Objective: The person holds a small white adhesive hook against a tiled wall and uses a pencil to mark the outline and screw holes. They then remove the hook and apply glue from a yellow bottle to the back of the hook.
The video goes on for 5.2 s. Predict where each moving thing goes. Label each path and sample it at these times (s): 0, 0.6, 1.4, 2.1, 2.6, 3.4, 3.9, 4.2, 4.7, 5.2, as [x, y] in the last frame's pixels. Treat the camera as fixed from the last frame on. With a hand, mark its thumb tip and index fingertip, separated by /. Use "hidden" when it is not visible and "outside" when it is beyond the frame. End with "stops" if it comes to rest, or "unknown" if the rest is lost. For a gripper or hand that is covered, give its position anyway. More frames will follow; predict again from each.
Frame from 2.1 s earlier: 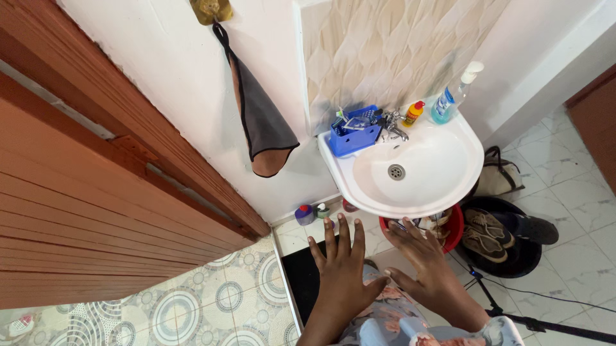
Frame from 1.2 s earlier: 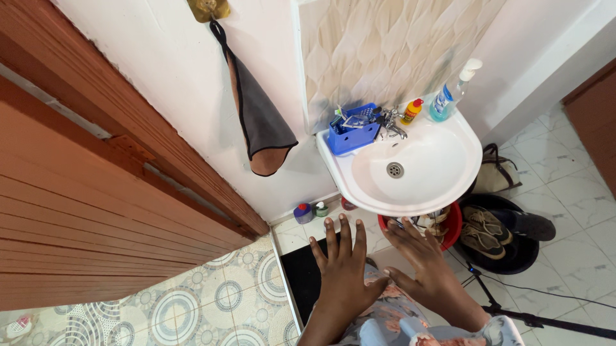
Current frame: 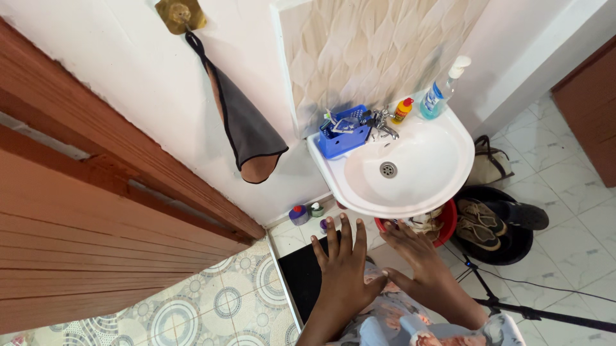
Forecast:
small round white adhesive hook: [374, 138] [374, 138] [374, 138] [374, 138] [374, 138] [385, 143] [400, 146] [410, 153] [411, 152] [410, 159]
left hand: [387, 278]/[357, 223] [396, 258]/[370, 208] [402, 173]/[404, 165] [395, 162]/[388, 144] [393, 164]/[384, 146] [394, 170]/[385, 150] [403, 166]/[395, 147] [404, 153]/[399, 140] [412, 149]/[412, 142] [408, 148]/[409, 139]
right hand: [386, 271]/[383, 231] [400, 253]/[400, 218] [433, 171]/[434, 169] [378, 145]/[378, 129] [372, 148]/[375, 129] [383, 147]/[383, 133] [417, 142]/[411, 139] [421, 149]/[418, 149] [421, 147]/[415, 146] [421, 154]/[415, 151]

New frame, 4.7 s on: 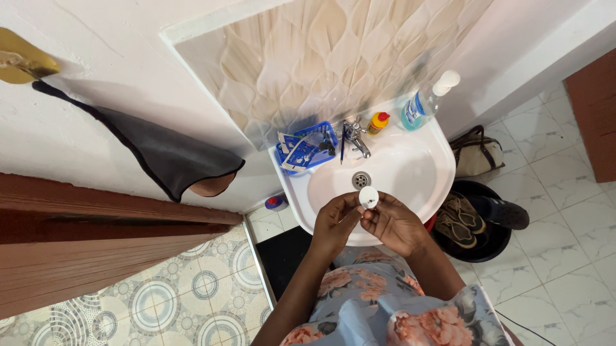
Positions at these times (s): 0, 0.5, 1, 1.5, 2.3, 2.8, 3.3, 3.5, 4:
small round white adhesive hook: [369, 197] [368, 203] [362, 201] [363, 196] [346, 208] [332, 202] [332, 204] stops
blue pencil with red end: [343, 143] [343, 143] [343, 143] [343, 143] [343, 143] [343, 143] [343, 142] [344, 145] [357, 165]
left hand: [362, 209]/[366, 196] [360, 204]/[363, 189] [353, 201]/[359, 195] [355, 201]/[355, 196] [337, 202]/[342, 198] [332, 203]/[332, 197] [335, 206]/[331, 200] [335, 207]/[332, 201] [337, 210]/[337, 202]
right hand: [378, 200]/[371, 197] [378, 206]/[372, 200] [379, 198]/[374, 200] [377, 197]/[372, 194] [352, 202]/[347, 201] [344, 169]/[347, 159] [340, 156]/[347, 153] [342, 162]/[350, 161] [360, 185]/[352, 176]

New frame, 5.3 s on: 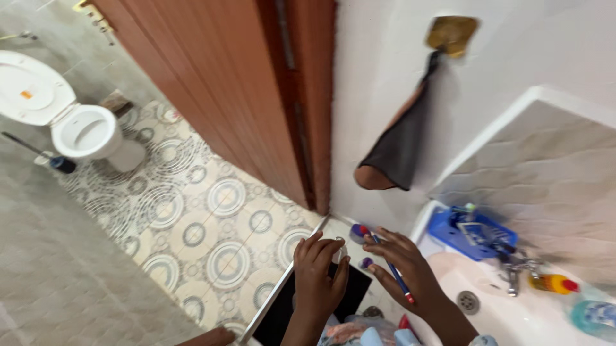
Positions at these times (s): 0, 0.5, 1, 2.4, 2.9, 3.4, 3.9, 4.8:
small round white adhesive hook: [340, 253] [212, 251] [142, 261] [37, 142] outside outside outside outside
blue pencil with red end: [393, 268] [248, 257] [177, 256] [45, 112] outside outside outside outside
left hand: [346, 258]/[341, 243] [219, 253]/[215, 241] [153, 261]/[144, 248] [45, 142]/[31, 138] outside outside outside outside
right hand: [371, 268]/[366, 248] [241, 262]/[236, 243] [177, 265]/[172, 248] [54, 136]/[47, 132] outside outside outside outside

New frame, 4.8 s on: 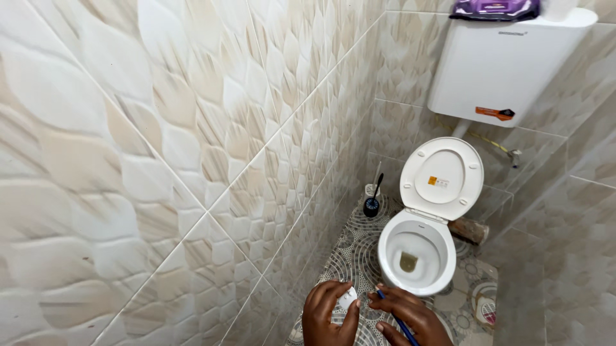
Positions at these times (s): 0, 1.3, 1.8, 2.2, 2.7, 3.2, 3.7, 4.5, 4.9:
small round white adhesive hook: [346, 298] [303, 182] [294, 120] [283, 39] outside outside outside outside outside
blue pencil with red end: [400, 323] [326, 156] [316, 124] [308, 97] [296, 59] outside outside outside outside
left hand: [356, 303]/[348, 285] [303, 183]/[302, 175] unknown
right hand: [378, 321]/[371, 304] [325, 165]/[317, 159] [303, 135]/[296, 133] [295, 93]/[286, 91] [298, 72]/[290, 68] [294, 11]/outside outside outside outside

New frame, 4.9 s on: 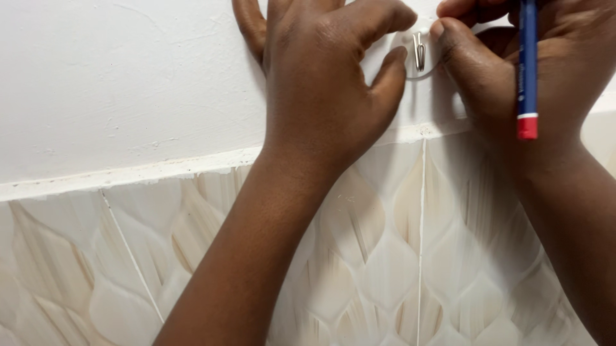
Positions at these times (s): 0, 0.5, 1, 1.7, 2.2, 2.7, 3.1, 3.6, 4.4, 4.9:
blue pencil with red end: [527, 62] [509, 83] [505, 79] [512, 59] [490, 8] outside outside outside outside outside
left hand: [400, 43]/[407, 23] [394, 46]/[395, 9] [373, 51]/outside [397, 59]/outside [404, 56]/outside [409, 54]/outside [412, 55]/outside [411, 50]/outside [409, 52]/outside [407, 53]/outside
right hand: [445, 65]/[468, 50] [448, 70]/[477, 57] [436, 69]/[468, 61] [447, 48]/[475, 35] outside/[516, 7] outside outside outside [501, 7]/[493, 12] [501, 11]/[493, 16]

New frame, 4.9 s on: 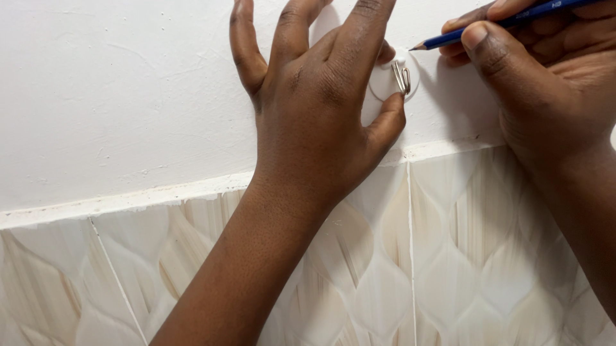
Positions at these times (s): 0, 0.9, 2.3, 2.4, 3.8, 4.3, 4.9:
blue pencil with red end: [505, 21] [530, 28] [530, 36] [527, 39] [524, 56] [513, 61] [508, 60]
left hand: [384, 82]/outside [385, 80]/outside [387, 83]/outside [385, 86]/outside [383, 87]/outside [382, 88]/[381, 2] [381, 86]/[388, 21]
right hand: [469, 43]/[463, 48] [475, 58]/[472, 61] [477, 65]/[475, 68] [477, 66]/[472, 69] [483, 64]/[491, 65] [475, 71]/[485, 66] [480, 72]/[486, 73]

